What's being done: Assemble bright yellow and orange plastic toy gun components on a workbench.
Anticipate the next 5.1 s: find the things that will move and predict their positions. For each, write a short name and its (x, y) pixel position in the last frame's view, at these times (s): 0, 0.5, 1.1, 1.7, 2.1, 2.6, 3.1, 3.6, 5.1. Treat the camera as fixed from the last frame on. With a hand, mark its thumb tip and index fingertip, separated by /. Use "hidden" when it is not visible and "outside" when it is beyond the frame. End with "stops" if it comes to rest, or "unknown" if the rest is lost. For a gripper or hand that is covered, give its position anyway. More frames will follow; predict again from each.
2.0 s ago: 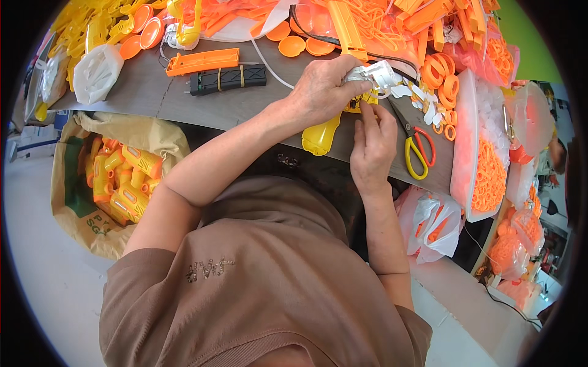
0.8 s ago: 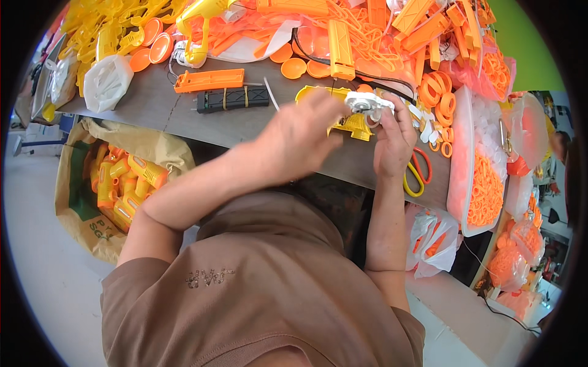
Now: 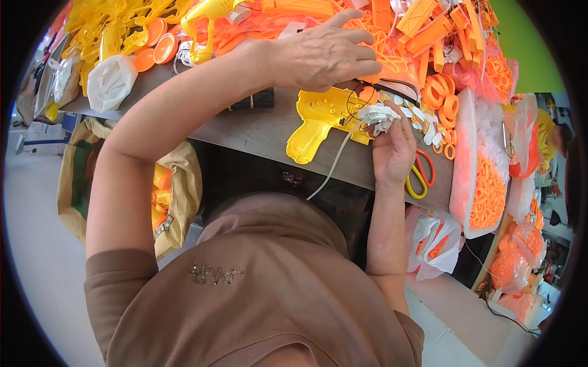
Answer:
white motor mechanism with clear tube: (378, 117) (372, 113) (366, 111) (363, 114) (363, 114) (363, 114) (361, 115) (353, 116) (354, 110)
orange battery compartment: (328, 72) (306, 94) (293, 109) (298, 111) (303, 108) (306, 109) (311, 103) (317, 97) (317, 102)
left hand: (360, 76)/(376, 67) (306, 97)/(324, 77) (315, 121)/(326, 85) (320, 110)/(321, 91) (325, 105)/(319, 84) (315, 106)/(311, 99) (317, 110)/(314, 107) (326, 102)/(318, 91) (316, 107)/(324, 85)
right hand: (399, 120)/(387, 100) (393, 120)/(384, 102) (379, 123)/(380, 112) (377, 126)/(378, 116) (375, 126)/(378, 115) (377, 126)/(377, 115) (374, 129)/(376, 116) (362, 128)/(365, 117) (373, 118)/(367, 110)

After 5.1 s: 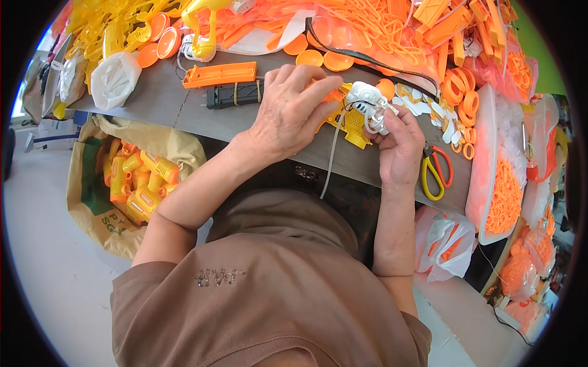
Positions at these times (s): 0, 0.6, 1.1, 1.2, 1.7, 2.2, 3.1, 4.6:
white motor mechanism with clear tube: (369, 105) (360, 108) (354, 106) (355, 106) (360, 113) (348, 102) (346, 54) (353, 59)
yellow toy gun shell half: (344, 117) (330, 103) (330, 103) (330, 103) (339, 134) (337, 128) (333, 88) (333, 92)
orange battery compartment: (329, 96) (324, 108) hidden hidden hidden (315, 100) (303, 112) (300, 116)
left hand: (329, 101)/(337, 77) (339, 110)/(332, 105) (335, 127)/(337, 122) (332, 123)/(336, 119) (340, 121)/(366, 108) (330, 110)/(345, 78) (332, 78)/(347, 45) (333, 80)/(352, 47)
right hand: (390, 114)/(384, 105) (357, 108)/(356, 96) (355, 103)/(355, 92) (356, 104)/(355, 93) (347, 114)/(353, 90) (333, 149)/(359, 103) (353, 98)/(380, 44) (341, 97)/(377, 48)

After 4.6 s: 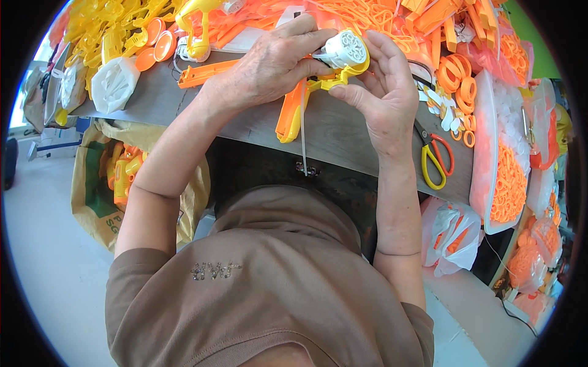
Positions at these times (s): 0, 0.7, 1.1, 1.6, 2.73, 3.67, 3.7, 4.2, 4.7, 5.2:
white motor mechanism with clear tube: (343, 50) (354, 84) (357, 72) stops
yellow toy gun shell half: (323, 83) (328, 102) (333, 92) (312, 80) stops
orange battery compartment: (292, 108) (307, 124) (311, 114) (312, 85) stops
scissors with red and yellow handles: (429, 144) (429, 144) (429, 144) (429, 144) (341, 204) (430, 147) (430, 145) stops
left hand: (323, 71)/(339, 38) (336, 85)/(341, 61) (318, 103)/(334, 72) (302, 134)/(304, 117) (331, 181)/(343, 174) (115, 82)/(111, 80) (112, 83)/(108, 81) (279, 139)/(295, 117) (348, 147)/(353, 138) (355, 138)/(355, 131)
right hand: (331, 86)/(364, 36) (370, 129)/(390, 102) (301, 182)/(296, 174) (421, 173)/(423, 163) (337, 218)/(333, 185) (430, 164)/(437, 143) (434, 159)/(439, 139) (324, 160)/(335, 151) (431, 119)/(431, 115) (499, 87)/(502, 90)

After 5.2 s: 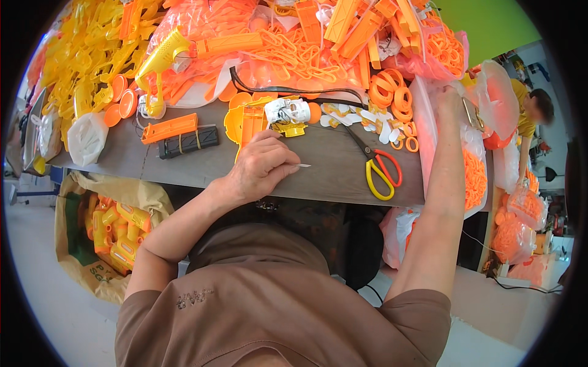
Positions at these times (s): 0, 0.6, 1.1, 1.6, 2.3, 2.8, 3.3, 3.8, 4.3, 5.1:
white motor mechanism with clear tube: (288, 112) (288, 112) (288, 112) (288, 112) (288, 112) (288, 112) (288, 112) (288, 112) (288, 112) (297, 119)
yellow toy gun shell half: (252, 121) (252, 121) (252, 121) (252, 121) (252, 121) (252, 121) (252, 121) (252, 121) (259, 131) (258, 139)
orange battery compartment: (253, 127) (253, 127) (253, 127) (253, 127) (253, 127) (253, 127) (253, 127) (253, 127) (249, 161) (243, 165)
translucent plastic cap: hidden (325, 152) (317, 154) (311, 155) (302, 154) (296, 164) (299, 132) (299, 130) (293, 128) (294, 135)
left hand: (296, 169)/(294, 164) (297, 157)/(295, 152) (295, 158)/(292, 155) (294, 158)/(290, 153) (288, 157)/(290, 145) (293, 176)/(298, 151) (295, 143)/(301, 124) (292, 145)/(302, 119) (282, 136)/(295, 121) (284, 139)/(297, 125)
right hand: (439, 86)/(442, 88) (324, 149)/(320, 138) (320, 154)/(308, 137) (312, 151)/(305, 137) (314, 146)/(308, 140) (305, 162)/(302, 159) (337, 166)/(335, 165) (306, 127)/(302, 131) (312, 132)/(307, 123) (312, 149)/(306, 138)

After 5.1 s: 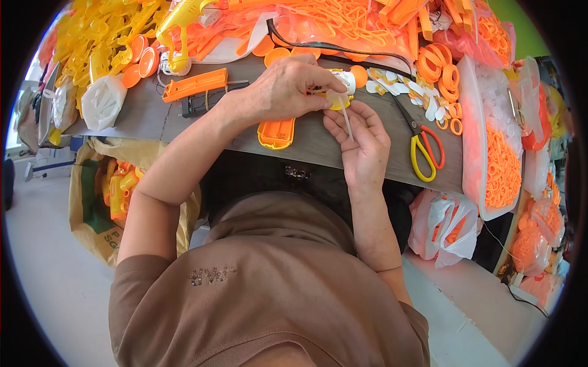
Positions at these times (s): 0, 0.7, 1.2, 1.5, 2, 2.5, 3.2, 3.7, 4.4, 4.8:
white motor mechanism with clear tube: (343, 81) (343, 78) (342, 76) (342, 77) (341, 78) (325, 96) (327, 82) stops
yellow toy gun shell half: (296, 99) (299, 104) (300, 105) (300, 106) (299, 107) (298, 114) (300, 102) stops
orange battery compartment: (277, 127) (286, 129) (286, 131) (286, 131) (286, 134) (286, 134) (291, 119) stops
translucent plastic cap: (337, 98) (339, 96) (338, 95) (338, 96) (336, 97) (334, 117) hidden hidden hidden hidden
left hand: (325, 101)/(341, 88) (332, 97)/(344, 86) (332, 97)/(345, 86) (335, 97)/(344, 87) (328, 106)/(340, 92) (288, 118)/(301, 91) (291, 132)/(302, 93) (291, 129)/(302, 92) (294, 128)/(304, 93) (285, 127)/(294, 93)

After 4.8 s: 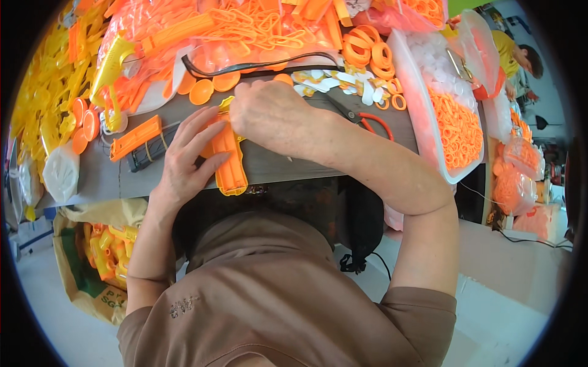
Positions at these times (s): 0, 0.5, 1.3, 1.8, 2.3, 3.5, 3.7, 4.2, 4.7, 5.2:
small orange ring trigger: hidden hidden hidden (273, 132) (266, 144) (234, 149) (251, 135) stops
left hand: (224, 156)/(223, 122) (225, 152)/(226, 119) (221, 151)/(213, 119) (105, 342)/(101, 316) unknown
right hand: (258, 123)/(252, 113) (255, 120)/(257, 112) (443, 116)/(444, 113) (279, 146)/(273, 140) (270, 154)/(265, 151) (255, 173)/(246, 161) (259, 147)/(255, 136) (258, 148)/(259, 141) (258, 151)/(264, 144) (254, 174)/(247, 144)

